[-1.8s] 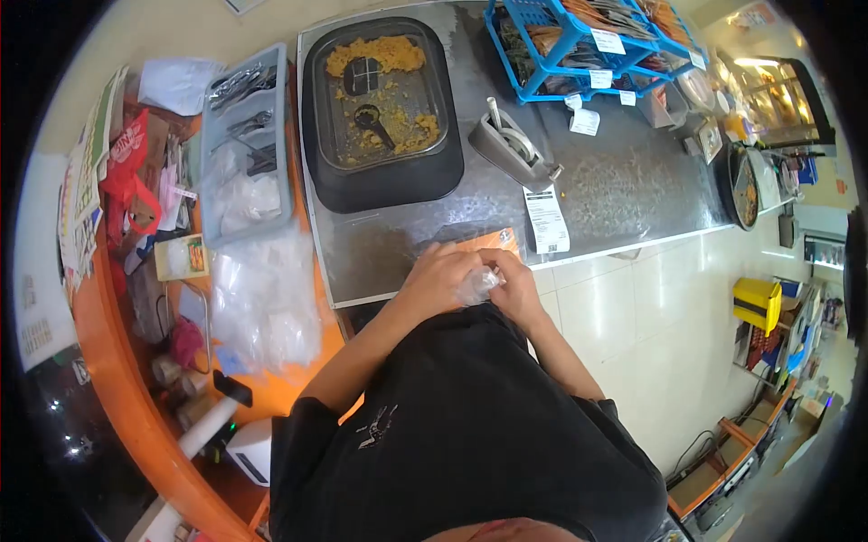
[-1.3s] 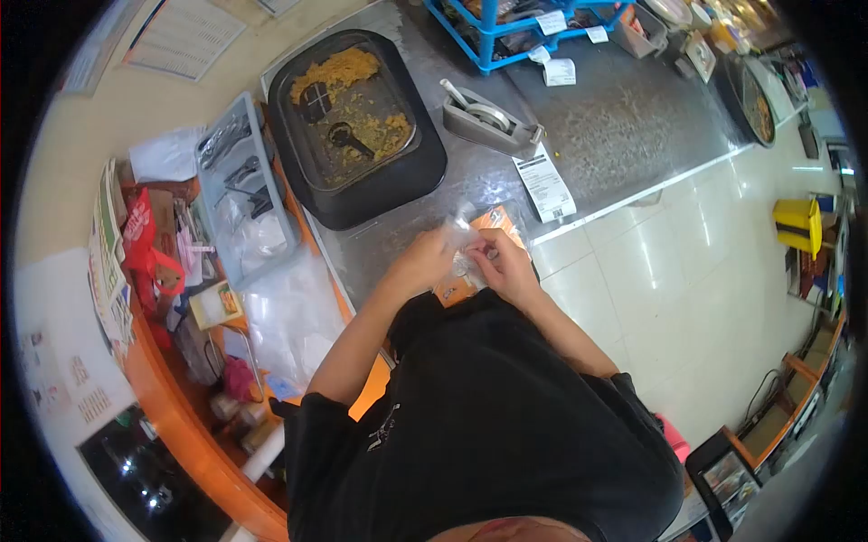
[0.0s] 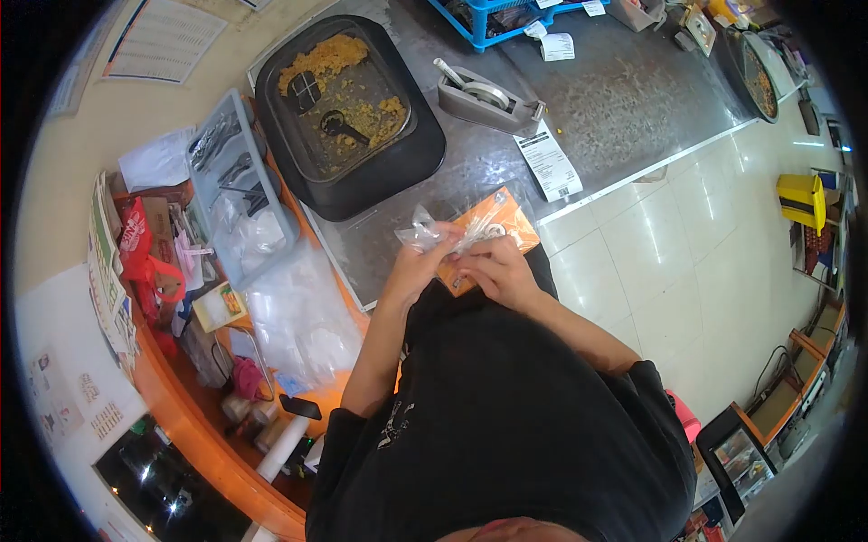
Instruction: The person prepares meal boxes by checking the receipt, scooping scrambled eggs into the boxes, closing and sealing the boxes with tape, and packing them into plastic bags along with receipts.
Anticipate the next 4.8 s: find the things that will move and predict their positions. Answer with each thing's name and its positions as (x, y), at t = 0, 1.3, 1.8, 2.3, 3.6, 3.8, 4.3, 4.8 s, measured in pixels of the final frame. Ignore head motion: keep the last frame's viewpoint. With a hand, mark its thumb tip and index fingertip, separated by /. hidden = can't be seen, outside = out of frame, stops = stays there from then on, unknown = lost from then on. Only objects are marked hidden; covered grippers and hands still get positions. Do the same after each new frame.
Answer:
left hand: (454, 235)/(461, 234) (452, 244)/(460, 237) (458, 245)/(463, 240) (453, 254)/(460, 242) (466, 251)/(461, 241) (465, 247)/(457, 231) (459, 235)/(458, 228) (449, 240)/(447, 220)
right hand: (467, 271)/(463, 265) (470, 252)/(465, 259) (471, 250)/(467, 257) (476, 253)/(477, 249) (491, 234)/(492, 226) (487, 251)/(489, 242) (473, 250)/(484, 245) (539, 189)/(548, 193)

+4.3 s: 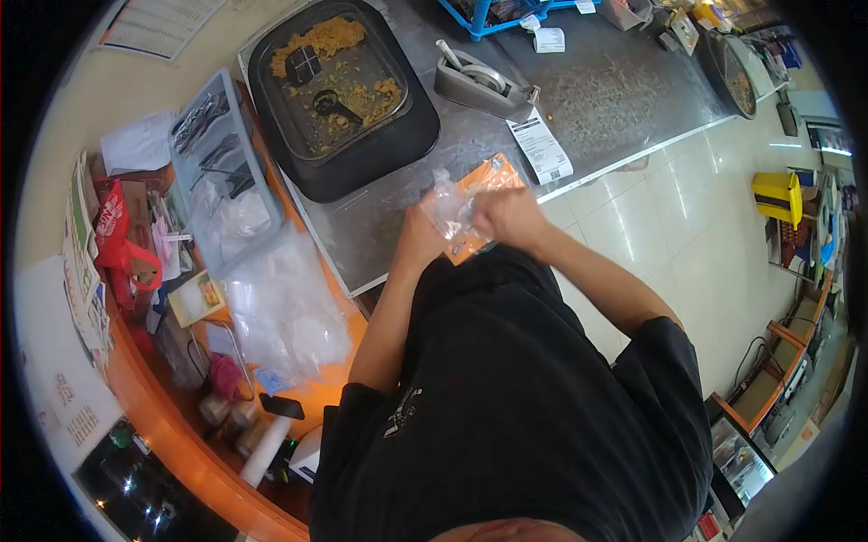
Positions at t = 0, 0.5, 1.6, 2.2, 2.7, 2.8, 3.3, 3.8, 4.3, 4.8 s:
printed paper receipt: (540, 146) (538, 141) (460, 417) (411, 423) (384, 420) (384, 420) (382, 422) (385, 419) (396, 427) (377, 356)
small white sticker label: hidden hidden (356, 445) (356, 445) (358, 447) (359, 447) (355, 448) (341, 440) (342, 415) (356, 385)
left hand: (461, 206)/(459, 200) (450, 213)/(447, 193) (453, 445)/(434, 437) (413, 450)/(402, 443) (388, 445)/(377, 437) (387, 446)/(376, 437) (385, 450)/(373, 441) (387, 448)/(379, 437) (392, 464)/(387, 450) (382, 388)/(382, 376)
right hand: (472, 225)/(482, 221) (537, 166)/(545, 170) (476, 370)/(477, 363) (360, 446)/(347, 453) (368, 451)/(360, 459) (368, 452)/(361, 460) (365, 456)/(362, 459) (337, 453)/(335, 451) (350, 427)/(344, 425) (368, 401)/(360, 395)

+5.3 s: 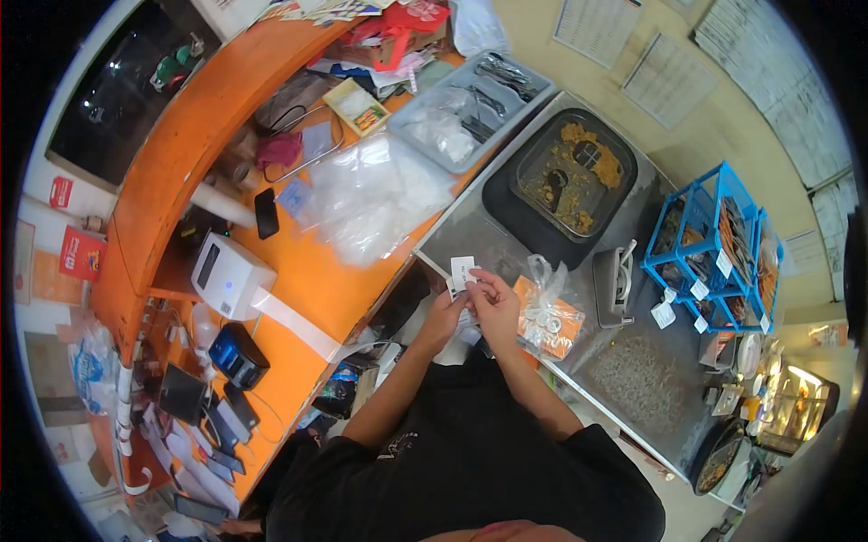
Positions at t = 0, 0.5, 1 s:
printed paper receipt: (457, 287) (482, 288) (526, 317)
small white sticker label: (462, 270) (483, 278) (541, 312)
left hand: (466, 294)/(476, 292) (487, 304)/(491, 297) (524, 321)/(527, 323)
right hand: (470, 286)/(471, 274) (497, 297)/(496, 285) (560, 324)/(559, 309)

